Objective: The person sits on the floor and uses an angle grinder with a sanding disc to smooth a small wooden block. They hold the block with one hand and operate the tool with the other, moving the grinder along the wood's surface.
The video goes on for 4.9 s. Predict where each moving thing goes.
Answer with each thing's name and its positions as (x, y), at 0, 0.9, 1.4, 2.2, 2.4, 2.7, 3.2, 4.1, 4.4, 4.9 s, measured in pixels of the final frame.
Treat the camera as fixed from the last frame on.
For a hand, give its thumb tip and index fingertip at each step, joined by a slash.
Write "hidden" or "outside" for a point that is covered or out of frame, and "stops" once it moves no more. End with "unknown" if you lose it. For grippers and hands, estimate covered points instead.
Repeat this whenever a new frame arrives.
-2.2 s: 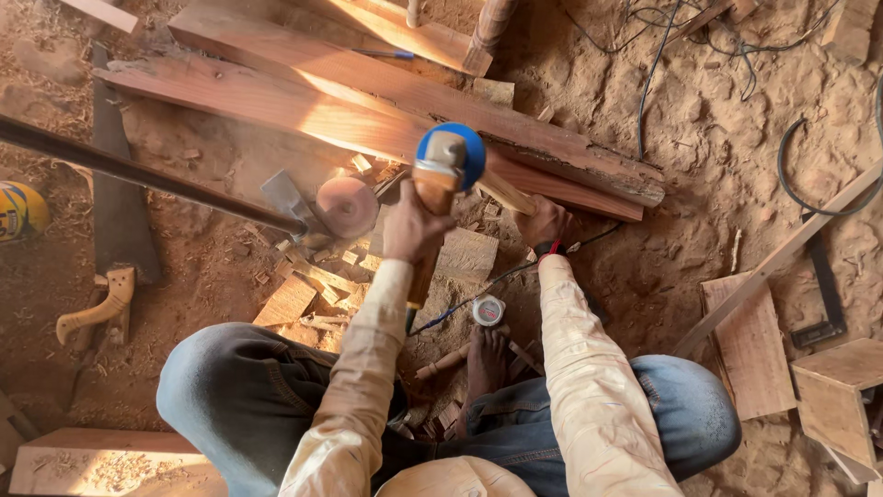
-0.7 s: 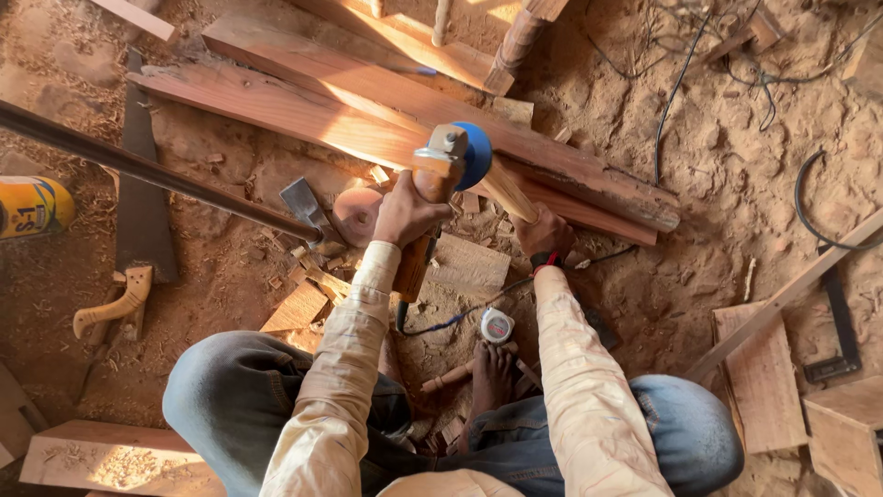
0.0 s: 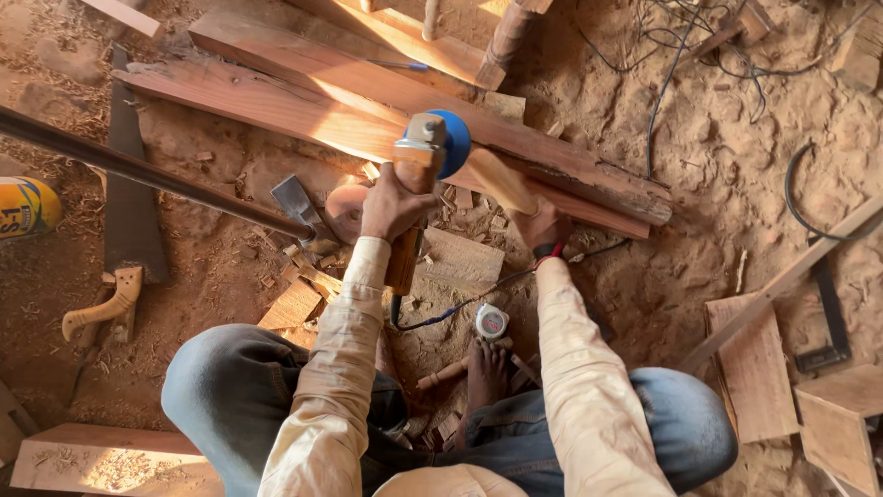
orange angle grinder with blue disc: (414, 174) (441, 192) (444, 196) (436, 195) (424, 196) (442, 198) (442, 199) (430, 198) (412, 199) (440, 205)
small rounded wooden block: (501, 181) (495, 188) (483, 192) (483, 187) (478, 184) (484, 188) (483, 186) (491, 186) (480, 188) (503, 195)
left hand: (436, 202)/(403, 177) (454, 231)/(419, 184) (454, 235)/(418, 190) (448, 234)/(411, 194) (441, 231)/(402, 190) (447, 235)/(416, 196) (446, 235)/(416, 197) (447, 233)/(409, 197) (436, 228)/(402, 196) (457, 239)/(424, 198)
right hand: (509, 203)/(523, 198) (490, 189)/(503, 185) (476, 188)/(492, 165) (482, 190)/(485, 171) (481, 191)/(484, 172) (478, 190)/(485, 174) (477, 189)/(483, 180) (488, 194)/(489, 182) (487, 192)/(487, 180) (498, 199)/(500, 185)

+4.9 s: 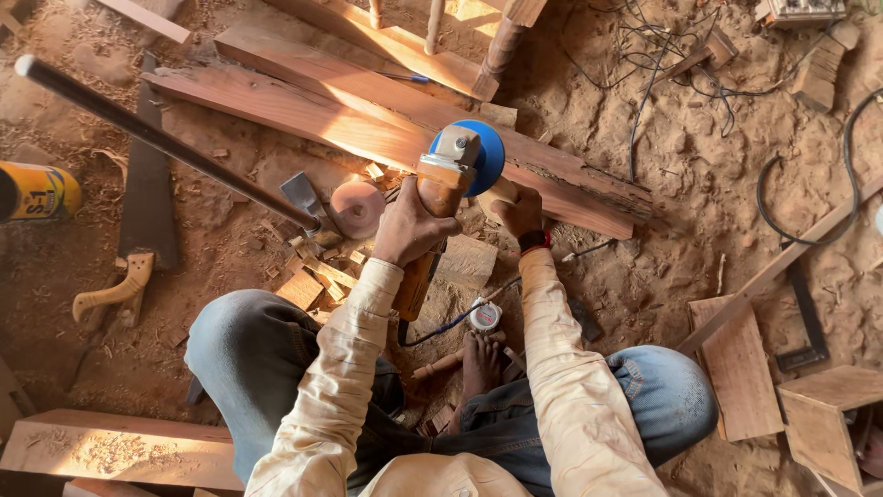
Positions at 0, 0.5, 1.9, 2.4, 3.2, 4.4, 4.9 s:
orange angle grinder with blue disc: (439, 195) (412, 203) (400, 205) (398, 202) (400, 207) (424, 221) (419, 220)
small rounded wooden block: (497, 196) (528, 186) (507, 208) (512, 176) (488, 198) (484, 212) (483, 211)
left hand: (454, 225)/(424, 190) (436, 223)/(411, 195) (423, 221)/(395, 199) (420, 219)/(390, 199) (422, 226)/(393, 209) (441, 243)/(413, 215) (435, 242)/(408, 215)
right hand: (492, 199)/(494, 187) (524, 201)/(541, 184) (519, 220)/(520, 185) (530, 178)/(563, 164) (505, 210)/(520, 191) (506, 223)/(508, 208) (504, 222)/(508, 207)

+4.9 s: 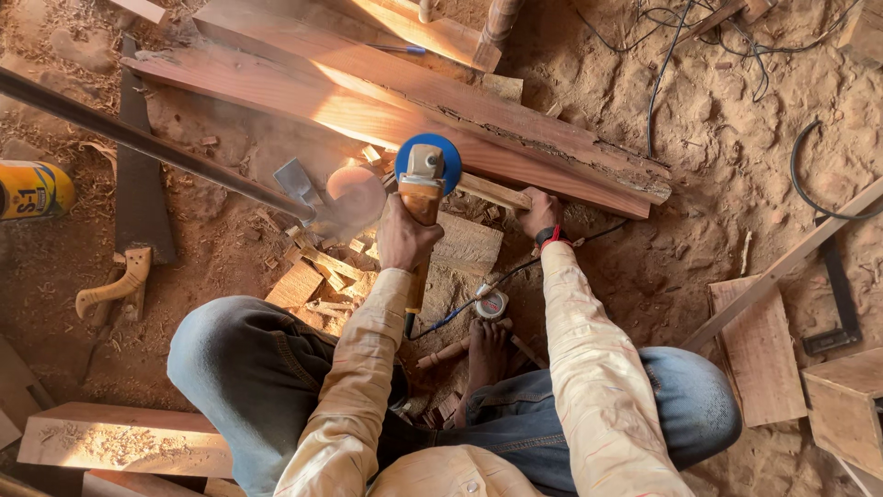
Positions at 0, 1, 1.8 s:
orange angle grinder with blue disc: (419, 204) (441, 212) (445, 213)
left hand: (437, 227)/(408, 199) (450, 241)/(424, 209) (452, 241)/(427, 209)

